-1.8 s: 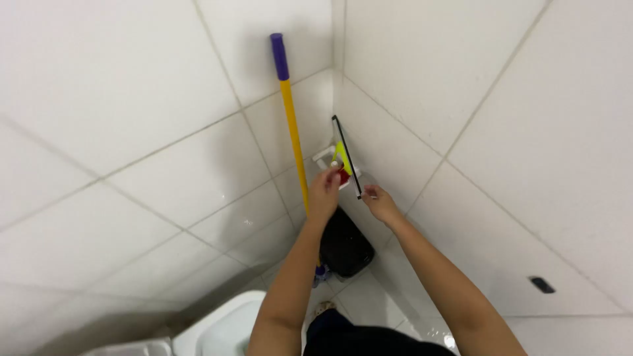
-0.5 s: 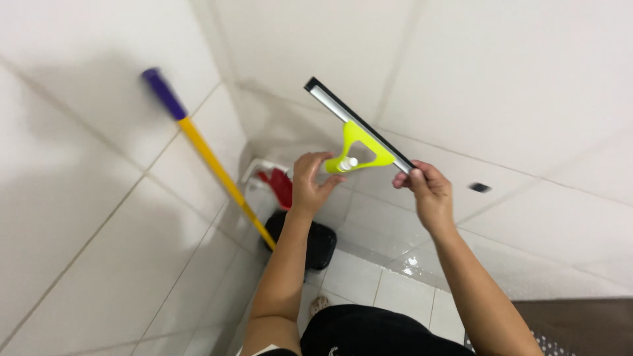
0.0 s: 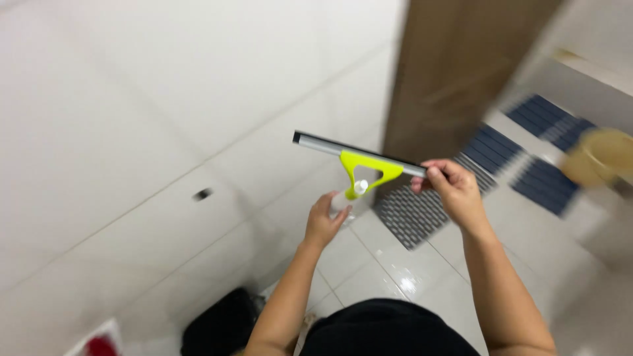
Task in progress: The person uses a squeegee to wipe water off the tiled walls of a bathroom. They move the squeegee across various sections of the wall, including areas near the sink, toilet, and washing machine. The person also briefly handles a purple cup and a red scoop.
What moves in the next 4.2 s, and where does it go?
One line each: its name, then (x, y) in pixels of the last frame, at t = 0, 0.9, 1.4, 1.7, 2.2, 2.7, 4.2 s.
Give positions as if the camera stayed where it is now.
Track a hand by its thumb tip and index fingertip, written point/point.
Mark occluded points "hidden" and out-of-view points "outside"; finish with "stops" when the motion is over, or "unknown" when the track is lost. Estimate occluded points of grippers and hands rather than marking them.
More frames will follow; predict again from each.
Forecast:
lime green and white squeegee: (357, 189) outside hidden hidden hidden outside hidden
left hand: (349, 209)/(336, 193) outside unknown
right hand: (431, 168)/(422, 167) outside unknown

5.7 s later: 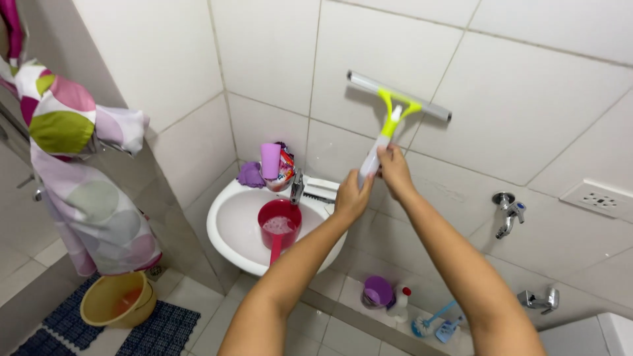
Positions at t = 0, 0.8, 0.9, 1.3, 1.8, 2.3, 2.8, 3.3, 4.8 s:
lime green and white squeegee: (392, 123) outside (351, 36) (323, 135) outside (284, 124) outside (269, 98) (290, 85)
left hand: (372, 174)/(362, 176) (337, 49)/(327, 22) (330, 94)/(321, 68) (295, 171)/(295, 154) (292, 43)/(289, 28) (265, 158)/(263, 149) (258, 41)/(246, 18) (266, 145)/(257, 127) (279, 141)/(277, 123)
right hand: (381, 148)/(380, 145) (349, 15)/(346, 26) (335, 61)/(343, 70) (306, 147)/(308, 158) (297, 22)/(311, 32) (269, 145)/(277, 150) (259, 22)/(277, 18) (260, 136)/(271, 131) (267, 138)/(290, 127)

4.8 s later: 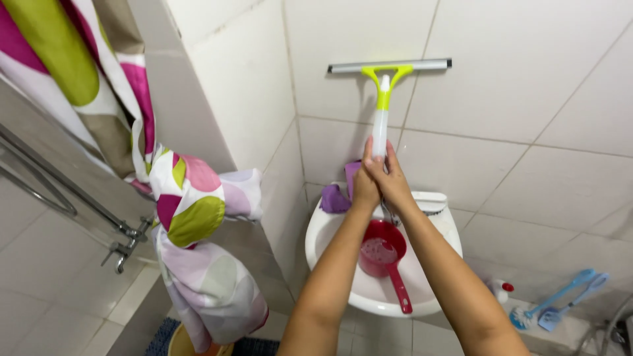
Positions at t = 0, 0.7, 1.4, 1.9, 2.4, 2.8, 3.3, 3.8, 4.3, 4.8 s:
lime green and white squeegee: (384, 95) (433, 127) (462, 177) (518, 150) outside (604, 80) (496, 216) outside (551, 198) (548, 179)
left hand: (382, 160)/(371, 140) (420, 189)/(410, 164) (456, 231)/(443, 207) (487, 221)/(477, 194) (609, 160)/(585, 138) (583, 149)/(562, 141) (502, 259)/(493, 262) (617, 168)/(602, 157) (535, 250)/(526, 242) (554, 238)/(526, 229)
right hand: (369, 160)/(383, 141) (406, 181)/(404, 170) (448, 214)/(448, 205) (476, 210)/(487, 197) (565, 174)/(620, 137) (569, 158)/(603, 126) (489, 266)/(500, 243) (609, 170)/outside (532, 250)/(548, 234) (542, 240)/(557, 213)

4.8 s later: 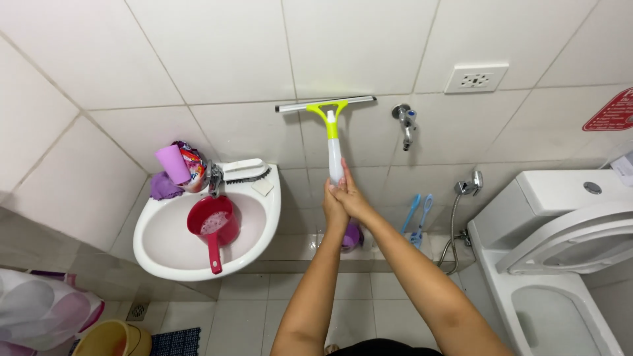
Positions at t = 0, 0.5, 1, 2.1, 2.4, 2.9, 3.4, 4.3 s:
lime green and white squeegee: (331, 126) (378, 67) (380, 83) (387, 32) outside outside outside outside
left hand: (344, 179)/(331, 176) (378, 140)/(370, 130) (370, 155)/(365, 141) (376, 115)/(362, 95) (398, 34)/(370, 12) (540, 33)/(527, 37) outside (551, 1)/outside
right hand: (333, 184)/(346, 156) (363, 147)/(383, 112) (368, 157)/(383, 127) (363, 115)/(386, 85) (380, 38)/outside (546, 37)/(551, 1) outside (544, 5)/outside

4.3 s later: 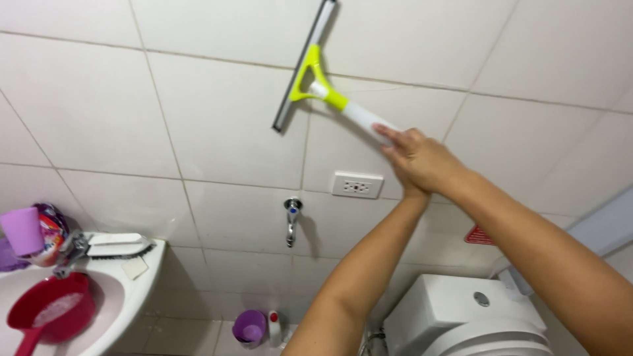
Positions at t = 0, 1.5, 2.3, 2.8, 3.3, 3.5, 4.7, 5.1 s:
lime green and white squeegee: (331, 97) (463, 195) (452, 242) (420, 244) (425, 239) (429, 217) (446, 226) (487, 186)
left hand: (411, 144)/(431, 139) (444, 245)/(434, 243) (436, 293)/(423, 288) (394, 287)/(386, 281) (399, 285)/(387, 274) (409, 265)/(400, 260) (426, 278)/(412, 263) (435, 219)/(437, 198)
right hand: (386, 151)/(375, 128) (429, 247)/(453, 227) (415, 295)/(439, 274) (385, 287)/(408, 265) (386, 285)/(416, 266) (391, 268)/(422, 249) (410, 274)/(428, 257) (429, 211)/(454, 201)

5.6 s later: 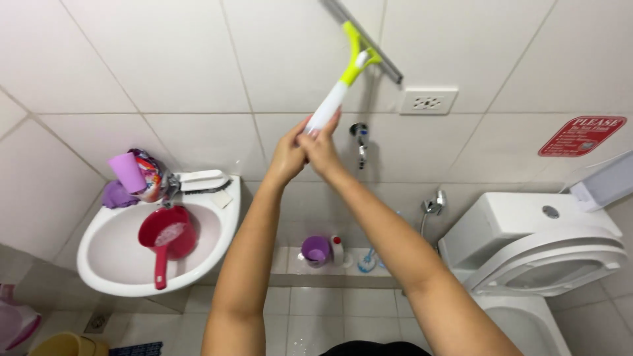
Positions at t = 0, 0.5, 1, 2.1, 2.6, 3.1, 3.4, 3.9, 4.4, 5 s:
lime green and white squeegee: (353, 71) (298, 193) (253, 120) (288, 165) (287, 179) (303, 215) (308, 239) (353, 185) (362, 226) (395, 193)
left hand: (313, 136)/(312, 117) (298, 225)/(303, 225) (256, 179)/(251, 167) (288, 206)/(289, 206) (291, 214)/(291, 217) (302, 243)/(302, 243) (309, 266)/(307, 269) (348, 224)/(341, 217) (364, 262)/(359, 259) (397, 235)/(389, 231)
right hand: (303, 134)/(343, 106) (292, 232)/(308, 208) (247, 187)/(264, 152) (281, 212)/(295, 186) (281, 217)/(294, 197) (295, 246)/(306, 230) (303, 268)/(313, 255) (340, 223)/(354, 207) (356, 258)/(366, 245) (388, 230)/(398, 214)

